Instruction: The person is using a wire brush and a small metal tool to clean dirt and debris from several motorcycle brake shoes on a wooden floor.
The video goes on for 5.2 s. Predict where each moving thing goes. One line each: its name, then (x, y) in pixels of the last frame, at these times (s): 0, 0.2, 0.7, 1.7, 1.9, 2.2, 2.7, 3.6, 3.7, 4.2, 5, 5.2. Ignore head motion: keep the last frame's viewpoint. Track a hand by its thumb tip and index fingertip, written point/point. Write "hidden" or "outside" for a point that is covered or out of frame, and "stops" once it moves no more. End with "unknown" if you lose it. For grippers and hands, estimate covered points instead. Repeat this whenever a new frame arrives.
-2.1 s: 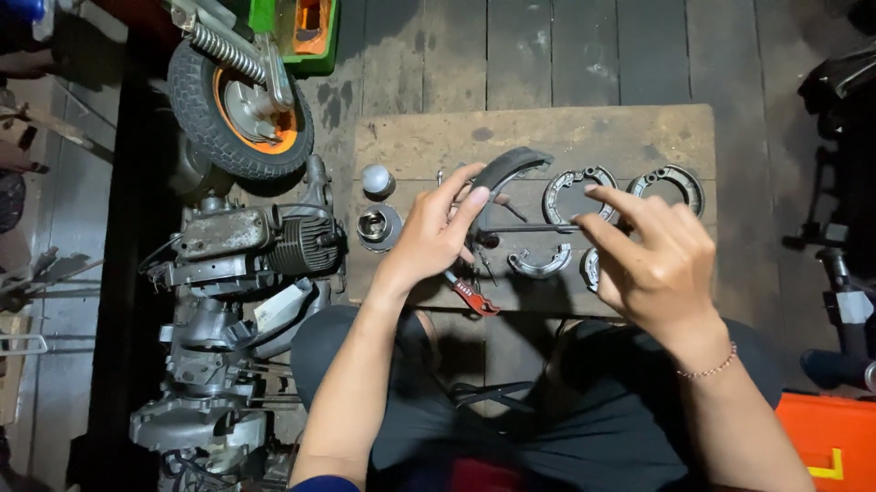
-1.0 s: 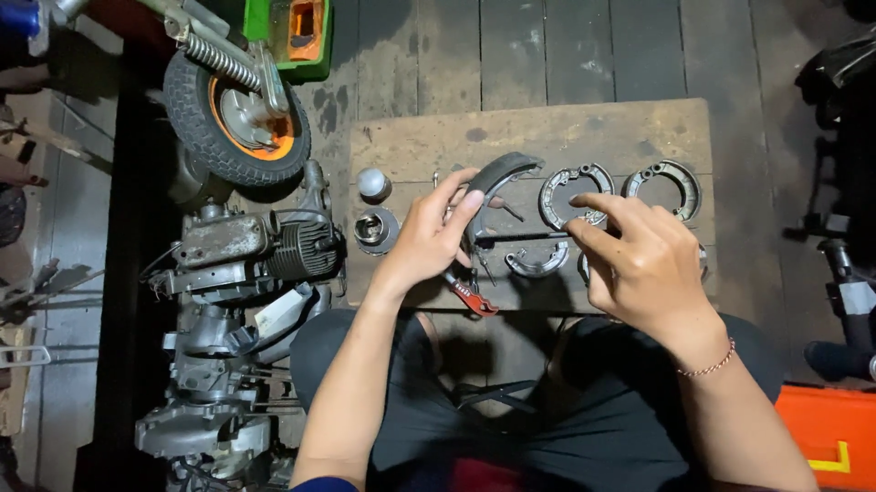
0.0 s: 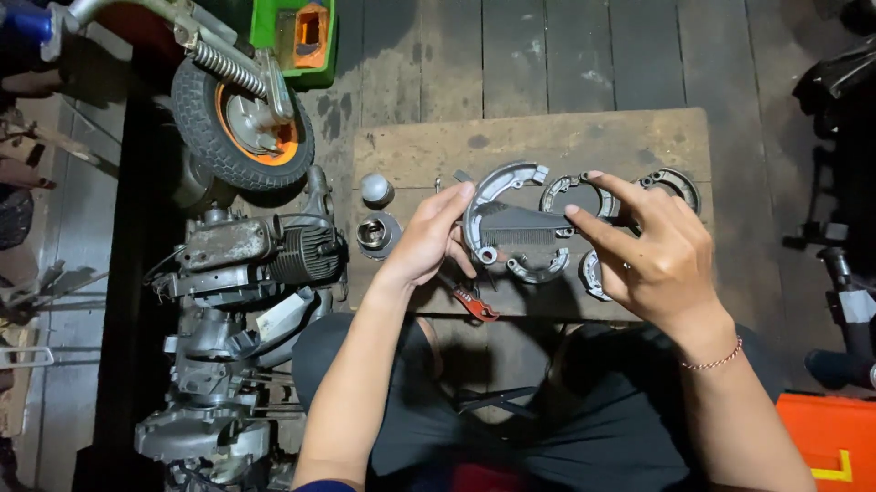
dark comb-like brush with thin handle: (524, 224) (527, 231) (569, 191) (584, 156) (583, 153) (558, 168) (545, 188) (566, 164) (563, 167) (548, 183) stops
left hand: (466, 191)/(490, 192) (472, 194)/(495, 205) (470, 188)/(493, 199) (458, 180)/(479, 182) (456, 179)/(475, 183) stops
right hand: (603, 237)/(572, 208) (604, 241)/(572, 215) (627, 214)/(609, 184) (640, 191)/(635, 167) (644, 189)/(636, 168) (620, 190)/(610, 179) (599, 194)/(589, 190) (623, 183)/(615, 176) (619, 186)/(611, 177) (603, 195)/(591, 191) stops

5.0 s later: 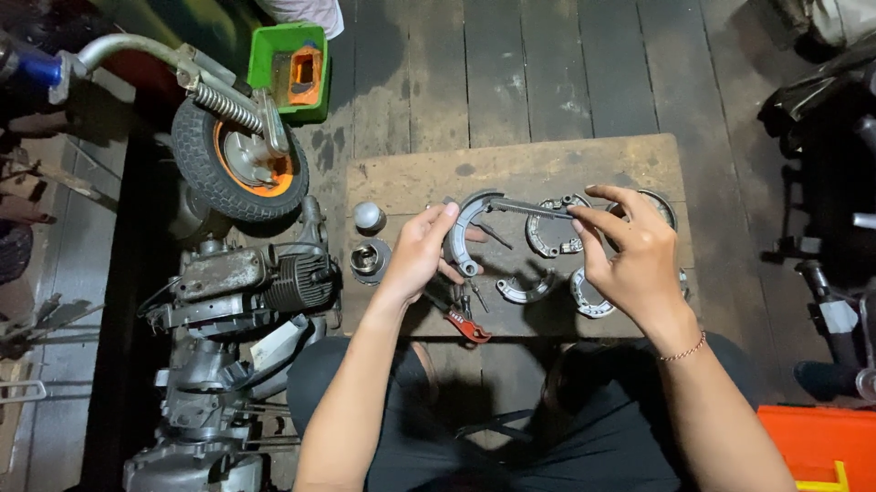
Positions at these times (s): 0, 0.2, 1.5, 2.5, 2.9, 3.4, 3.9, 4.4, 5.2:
dark comb-like brush with thin handle: (530, 208) (529, 207) (527, 212) (527, 213) (527, 212) (527, 214) (551, 195) (561, 180) (552, 201)
right hand: (578, 218)/(570, 213) (579, 217)/(569, 213) (576, 220)/(566, 214) (576, 221)/(566, 215) (576, 224)/(565, 216) (575, 225)/(566, 217) (603, 220)/(594, 206) (623, 201)/(606, 192) (599, 216)/(594, 210)

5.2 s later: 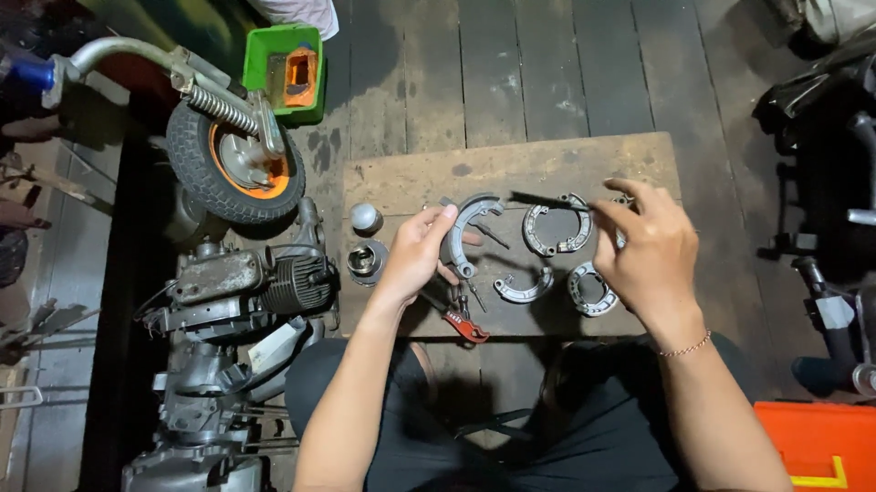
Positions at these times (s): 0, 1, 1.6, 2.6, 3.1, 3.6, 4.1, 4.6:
curved brake shoe with dark lining: (458, 220) (458, 224) (462, 227) (455, 240) (453, 236) (454, 234) (458, 245) (455, 229)
dark comb-like brush with thin handle: (549, 201) (513, 220) (491, 255) (522, 221) (525, 222) (520, 228) (511, 236) (527, 207)
left hand: (451, 208)/(461, 217) (451, 210)/(464, 219) (454, 213)/(467, 222) (457, 213)/(472, 229) (448, 211)/(463, 229) (448, 210)/(464, 228) (458, 223)/(472, 242) (446, 208)/(462, 231)
right hand: (596, 216)/(591, 210) (565, 220)/(550, 219) (554, 246)/(534, 243) (576, 213)/(564, 219) (582, 215)/(570, 218) (573, 220)/(562, 222) (566, 224)/(554, 230) (585, 213)/(576, 211)

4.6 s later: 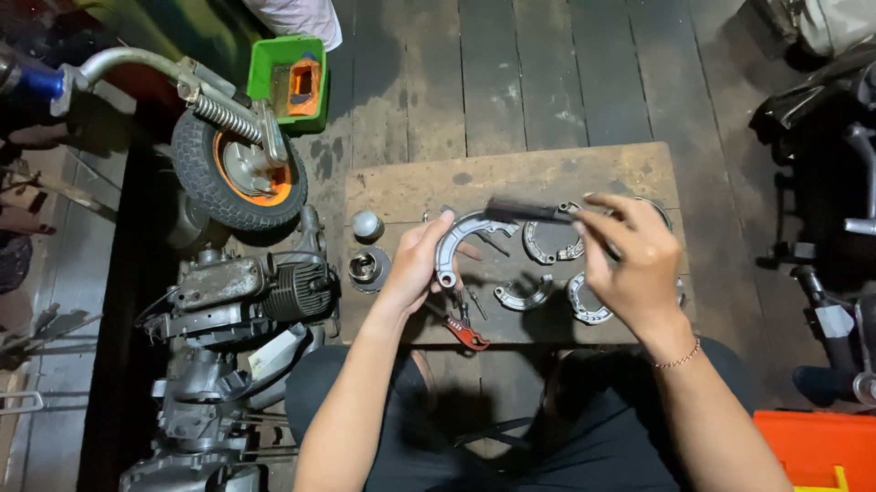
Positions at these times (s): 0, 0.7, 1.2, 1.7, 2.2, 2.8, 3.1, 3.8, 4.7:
curved brake shoe with dark lining: (454, 234) (454, 224) (453, 224) (455, 224) (450, 224) (442, 221) stops
dark comb-like brush with thin handle: (526, 212) (535, 188) (536, 190) (522, 200) (499, 222) (480, 241) (472, 252) (476, 252) (500, 213)
left hand: (445, 212)/(461, 235) (444, 210)/(457, 220) (445, 213)/(457, 214) (451, 213)/(461, 212) (431, 202)/(465, 231) (399, 202)/(456, 210) (384, 207)/(453, 211) (394, 203)/(453, 217) (415, 203)/(456, 213)
right hand: (582, 218)/(573, 216) (570, 224)/(565, 219) (571, 225)/(569, 221) (562, 230)/(558, 227) (537, 245)/(531, 243) (525, 261)/(517, 260) (520, 270)/(512, 269) (527, 267)/(517, 268) (540, 242)/(534, 239)

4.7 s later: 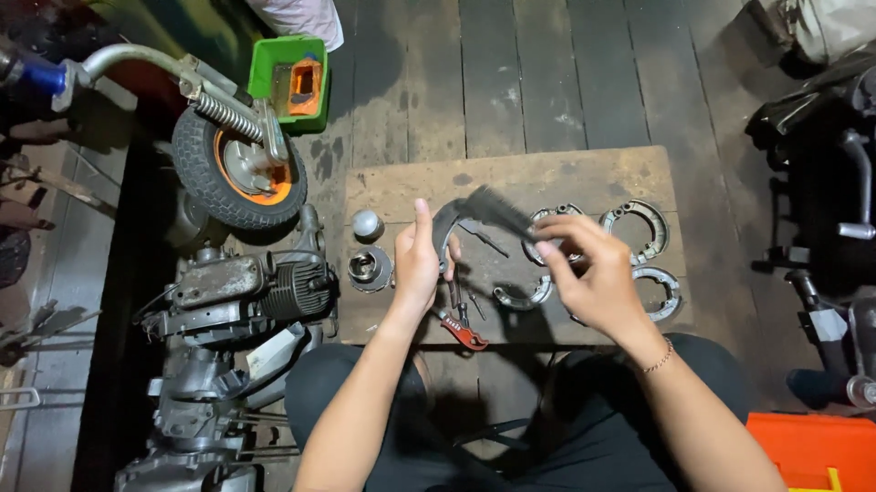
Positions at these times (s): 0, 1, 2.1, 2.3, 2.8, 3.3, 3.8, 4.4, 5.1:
curved brake shoe with dark lining: (443, 220) (448, 210) (468, 219) (468, 217) (446, 210) (440, 201) (438, 200) (427, 197) (430, 199)
dark comb-like brush with thin handle: (500, 213) (520, 191) (534, 190) (521, 200) (584, 135) (479, 246) (479, 255) stops
left hand: (415, 202)/(456, 213) (415, 200)/(458, 205) (442, 233)/(444, 201) (441, 226)/(446, 200) (413, 209)/(426, 194) (413, 199)/(422, 187) (409, 197)/(418, 183) (389, 191)/(409, 182) (396, 191)/(415, 184)
right hand: (540, 241)/(533, 238) (559, 227)/(552, 222) (583, 219)/(575, 215) (567, 226)/(562, 221) (609, 182)/(614, 168) (515, 275)/(504, 252) (519, 292)/(517, 276) (516, 299)/(520, 283) (529, 287)/(526, 281)

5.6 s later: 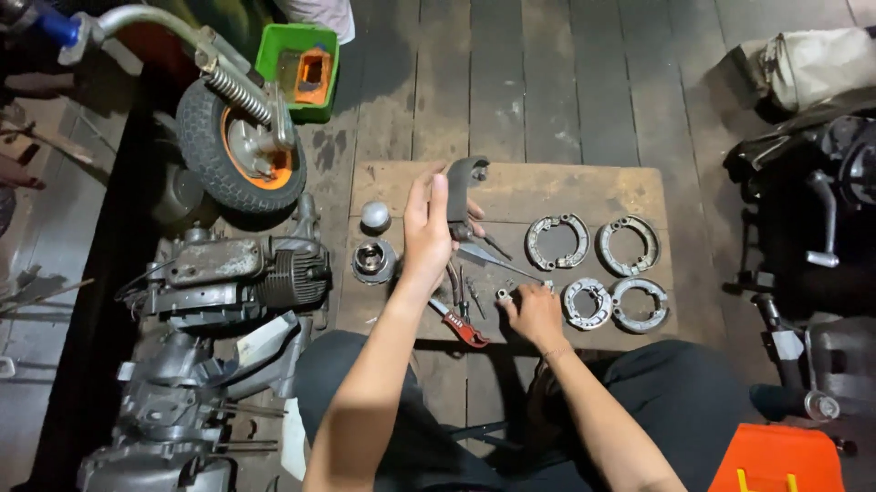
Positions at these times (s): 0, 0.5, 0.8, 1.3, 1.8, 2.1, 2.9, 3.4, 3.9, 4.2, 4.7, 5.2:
curved brake shoe with dark lining: (458, 189) (471, 210) (493, 224) (511, 241) (508, 230) (473, 218) (393, 184) (389, 184) (446, 190) (460, 198) (471, 203) (491, 225)
small thin metal tool: (475, 297) (475, 297) (475, 297) (475, 297) (475, 297) (475, 297) (475, 297) (485, 295) (536, 188) (528, 224) (519, 261) (600, 195)
left hand: (436, 174)/(446, 164) (461, 199)/(460, 185) (497, 216)/(507, 207) (513, 245)/(501, 194) (471, 205)/(504, 223) (444, 182)/(494, 197) (336, 175)/(413, 149) (320, 171)/(403, 140) (381, 171)/(467, 157) (413, 185)/(492, 173) (507, 213)/(509, 204) (512, 237)/(514, 237)
right hand: (507, 302)/(519, 294) (514, 321)/(515, 294) (504, 282)/(508, 267) (522, 242)/(506, 234) (523, 243)/(505, 223) (518, 246)/(515, 240) (505, 289)/(507, 276) (495, 320)/(500, 307) (549, 216)/(548, 213) (553, 224)/(551, 223) (533, 278)/(534, 257) (618, 194)/(603, 202)

